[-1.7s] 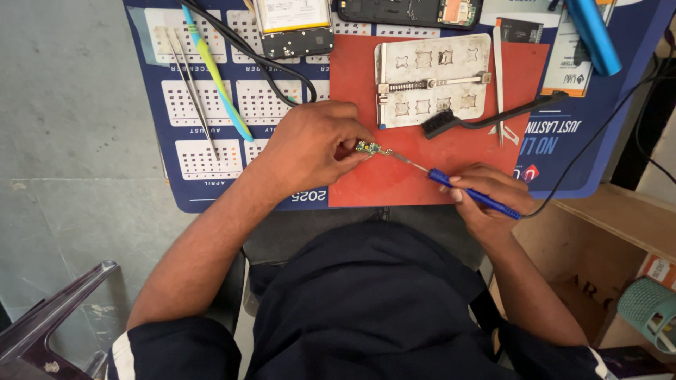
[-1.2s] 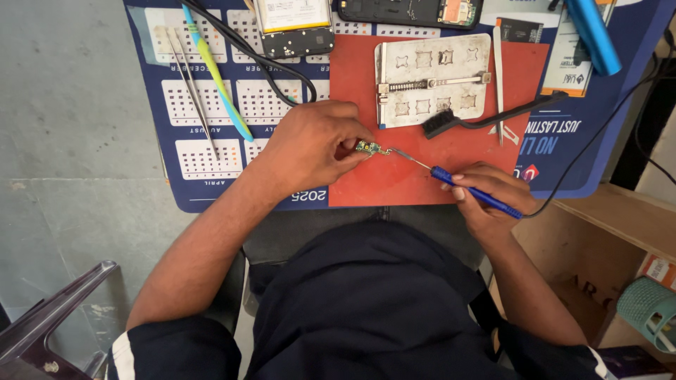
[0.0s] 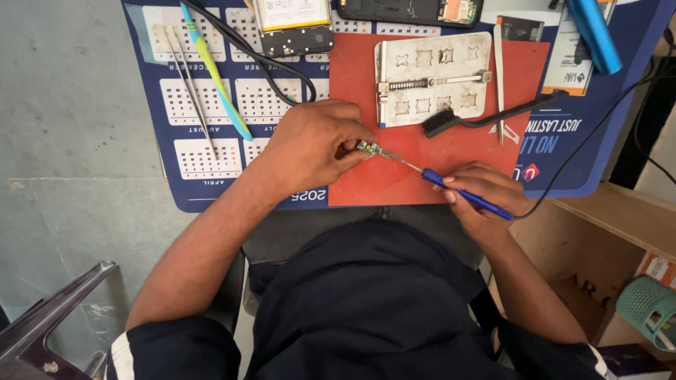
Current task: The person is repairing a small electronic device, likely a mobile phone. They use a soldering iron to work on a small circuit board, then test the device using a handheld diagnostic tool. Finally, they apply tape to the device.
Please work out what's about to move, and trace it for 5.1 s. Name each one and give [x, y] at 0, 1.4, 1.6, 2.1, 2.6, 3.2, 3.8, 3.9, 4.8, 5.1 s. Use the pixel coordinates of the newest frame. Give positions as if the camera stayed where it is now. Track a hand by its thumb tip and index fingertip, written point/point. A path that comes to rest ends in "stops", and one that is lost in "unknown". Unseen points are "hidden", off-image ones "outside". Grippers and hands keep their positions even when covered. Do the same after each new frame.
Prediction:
blue corded soldering iron: [452, 187] [452, 186] [452, 186] [451, 186] [454, 185] [452, 188] [452, 188] [452, 188] [453, 187] [469, 188]
right hand: [445, 187]/[449, 179] [445, 187]/[449, 179] [445, 187]/[449, 179] [445, 188]/[449, 179] [447, 186]/[449, 177] [444, 188]/[447, 179] [445, 188]/[448, 179] [445, 188]/[447, 179] [447, 188]/[450, 179] [463, 183]/[463, 180]

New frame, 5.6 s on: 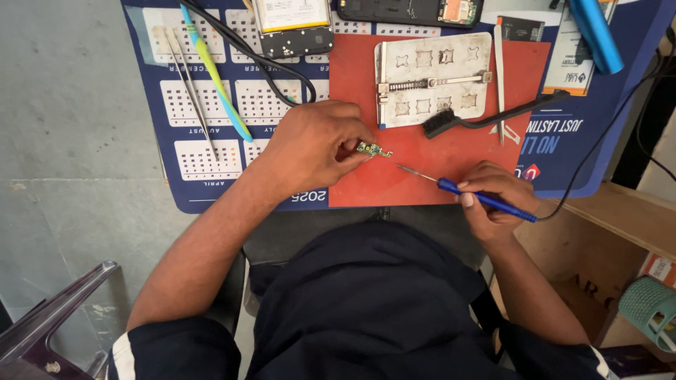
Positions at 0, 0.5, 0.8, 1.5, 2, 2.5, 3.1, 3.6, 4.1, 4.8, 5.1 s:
right hand: [463, 186]/[467, 184] [454, 187]/[457, 181] [451, 186]/[454, 180] [452, 185]/[455, 179] [451, 186]/[453, 180] [454, 186]/[456, 181] [464, 186]/[465, 184] [464, 185]/[466, 181] [457, 187]/[459, 182] [452, 189]/[454, 183] [451, 192]/[453, 185]

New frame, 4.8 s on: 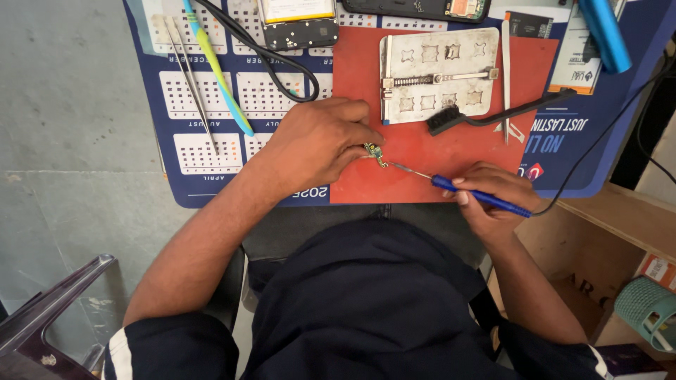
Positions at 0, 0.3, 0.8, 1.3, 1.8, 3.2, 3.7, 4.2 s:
blue corded soldering iron: [463, 190] [459, 191] [477, 178] [492, 174] [478, 184] [468, 190] stops
right hand: [456, 186]/[458, 180] [454, 189]/[456, 183] [478, 170]/[476, 171] [499, 168]/[499, 165] [469, 179]/[477, 171] [458, 185]/[466, 180] [454, 187]/[460, 180] [453, 186]/[460, 179]

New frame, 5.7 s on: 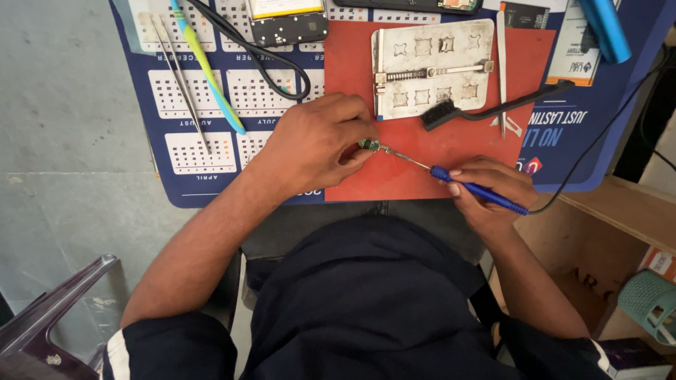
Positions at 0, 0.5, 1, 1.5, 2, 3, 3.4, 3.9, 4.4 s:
small green circuit board: [372, 145] [373, 144] [375, 146] [374, 148] [374, 146] [374, 146] [374, 140] [378, 135] [382, 132]
blue corded soldering iron: [459, 183] [462, 183] [455, 182] [453, 183] [456, 183] [461, 182] [571, 149] outside hidden
left hand: [366, 152]/[369, 141] [366, 152]/[370, 141] [370, 156]/[369, 144] [369, 156]/[369, 144] [369, 155]/[368, 143] [368, 155]/[368, 144] [368, 149]/[372, 134] [371, 144]/[376, 128] [374, 139]/[375, 123]
right hand: [449, 178]/[455, 172] [454, 178]/[460, 173] [444, 179]/[451, 171] [442, 181]/[450, 172] [446, 180]/[452, 172] [451, 179]/[457, 170] [556, 136]/[564, 135] outside unknown

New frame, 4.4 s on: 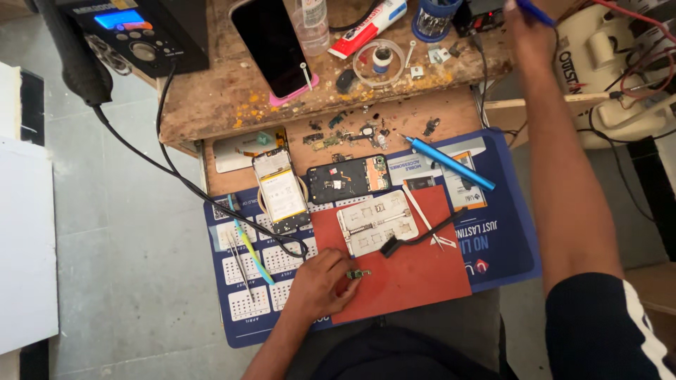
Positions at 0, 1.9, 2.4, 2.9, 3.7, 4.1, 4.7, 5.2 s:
black handheld diagnostic tool: hidden hidden hidden [377, 215] [339, 220] [343, 220] [343, 223] [331, 238]
left hand: [356, 280]/[352, 270] [353, 285]/[354, 273] [359, 284]/[357, 270] [355, 266]/[343, 241] [346, 252]/[307, 207] [348, 253]/[312, 209] [344, 257]/[311, 213] [323, 250]/[293, 216]

